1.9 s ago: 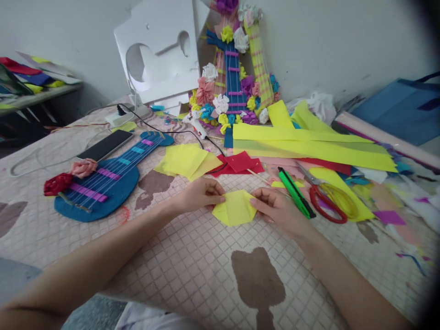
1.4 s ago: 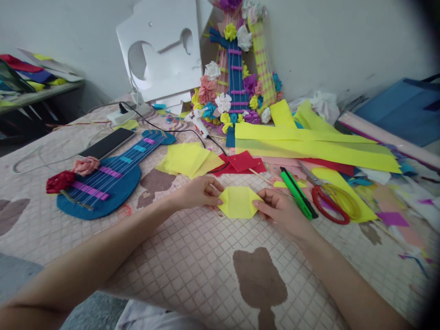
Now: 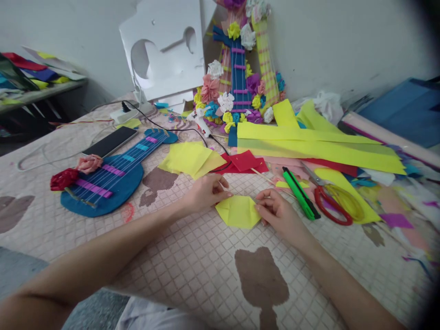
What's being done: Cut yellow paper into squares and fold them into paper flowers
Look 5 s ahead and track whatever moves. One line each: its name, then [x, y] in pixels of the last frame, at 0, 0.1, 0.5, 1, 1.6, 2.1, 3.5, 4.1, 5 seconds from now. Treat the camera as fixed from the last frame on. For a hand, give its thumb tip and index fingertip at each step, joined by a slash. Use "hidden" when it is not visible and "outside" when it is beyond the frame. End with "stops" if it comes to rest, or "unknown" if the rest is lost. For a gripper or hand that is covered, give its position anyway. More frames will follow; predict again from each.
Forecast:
left hand: [230, 194]/[226, 190] [226, 195]/[225, 189] [234, 217]/[233, 209] [232, 211]/[232, 211] [231, 210]/[231, 212] [227, 212]/[228, 214] [226, 208]/[225, 211] [226, 208]/[224, 211] [226, 207]/[233, 210]
right hand: [255, 206]/[259, 202] [256, 205]/[259, 202] [259, 201]/[263, 200] [266, 200]/[268, 200] [261, 224]/[257, 222] [262, 223]/[257, 224] [256, 217]/[260, 222] [256, 217]/[260, 222] [258, 218]/[254, 219]

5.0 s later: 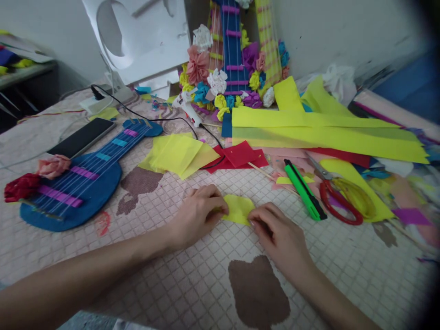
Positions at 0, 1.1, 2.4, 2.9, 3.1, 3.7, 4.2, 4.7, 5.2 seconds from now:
yellow folded paper piece: [238, 209] [238, 207] [237, 207] [239, 209] [237, 212] [245, 218] [240, 214] [246, 213] [234, 220]
left hand: [219, 212]/[226, 214] [235, 220]/[225, 212] [228, 213]/[225, 192] [227, 212]/[225, 194] [228, 211]/[227, 195] [243, 215]/[244, 216] [240, 220]/[243, 216] [241, 220]/[250, 224] [243, 207]/[244, 201]
right hand: [256, 222]/[251, 224] [247, 221]/[251, 220] [252, 215]/[260, 207] [259, 221]/[262, 214] [262, 221]/[264, 220] [262, 215]/[261, 216] [253, 220]/[252, 222] [260, 216]/[257, 214] [260, 209]/[261, 210]

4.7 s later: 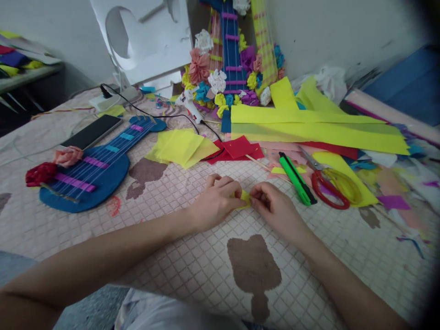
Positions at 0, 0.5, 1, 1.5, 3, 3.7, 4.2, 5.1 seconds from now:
yellow folded paper piece: [243, 197] [232, 204] [224, 187] [234, 197] stops
left hand: [238, 203]/[246, 207] [240, 192]/[241, 187] [225, 175]/[221, 170] [213, 203]/[217, 190] [214, 193]/[222, 191] [218, 197]/[219, 199] stops
right hand: [255, 200]/[252, 198] [255, 193]/[256, 194] [257, 188]/[256, 186] [244, 208]/[245, 194] [253, 210]/[243, 210] [255, 212]/[245, 207] [251, 210]/[245, 210] [248, 205]/[248, 208]

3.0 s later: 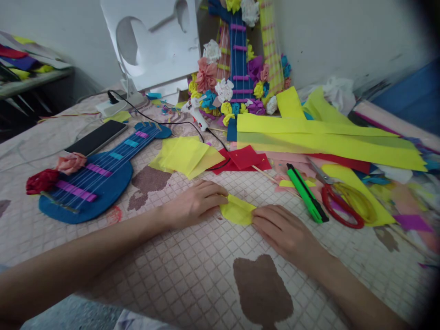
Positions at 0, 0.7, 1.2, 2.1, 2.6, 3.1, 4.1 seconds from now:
left hand: [220, 207]/[228, 205] [224, 212]/[225, 214] [223, 213]/[223, 217] [223, 213]/[221, 213] stops
right hand: [261, 227]/[250, 227] [263, 229]/[253, 223] [259, 226]/[252, 226] [256, 221]/[256, 225] [255, 218]/[256, 224] stops

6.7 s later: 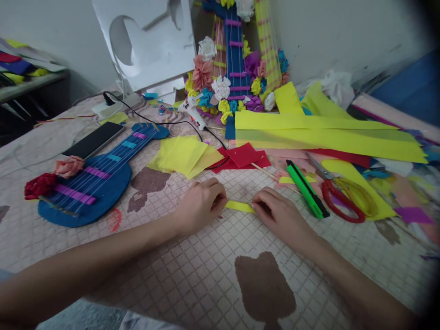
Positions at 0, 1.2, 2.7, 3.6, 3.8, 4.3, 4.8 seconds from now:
left hand: [224, 200]/[222, 203] [226, 206]/[230, 194] [235, 209]/[236, 209] [234, 205]/[231, 208] [234, 206]/[232, 209] [222, 193]/[223, 190] [233, 199]/[230, 202]
right hand: [256, 204]/[256, 209] [260, 208]/[260, 211] [247, 212]/[245, 216] [253, 212]/[255, 221] [249, 217]/[245, 207] [260, 205]/[258, 210] [260, 204]/[259, 210]

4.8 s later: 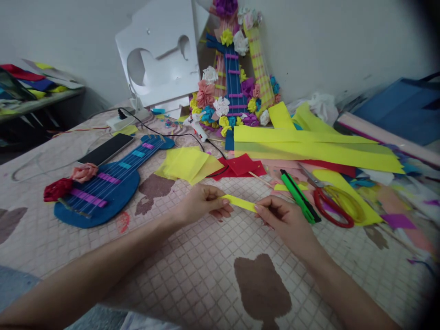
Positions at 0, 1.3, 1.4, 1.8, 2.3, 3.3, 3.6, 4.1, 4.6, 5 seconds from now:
yellow folded paper piece: [241, 203] [245, 209] [247, 211] [244, 206] [265, 181] [286, 187] [286, 188] [282, 188] stops
green utility knife: [300, 196] [300, 196] [300, 196] [300, 196] [300, 196] [300, 187] [300, 197] stops
left hand: [232, 203]/[230, 206] [234, 205]/[232, 208] [235, 206]/[234, 209] [232, 204]/[231, 206] [254, 183]/[250, 186] [278, 187]/[278, 185] [275, 191]/[275, 185] [178, 178]/[189, 171] [181, 172]/[184, 173] [186, 172]/[189, 173]
right hand: [256, 207]/[256, 213] [250, 212]/[251, 211] [246, 215]/[249, 213] [256, 207]/[256, 214] [308, 194]/[312, 191] [301, 196]/[307, 189] [300, 193]/[306, 190] [255, 218]/[252, 221] stops

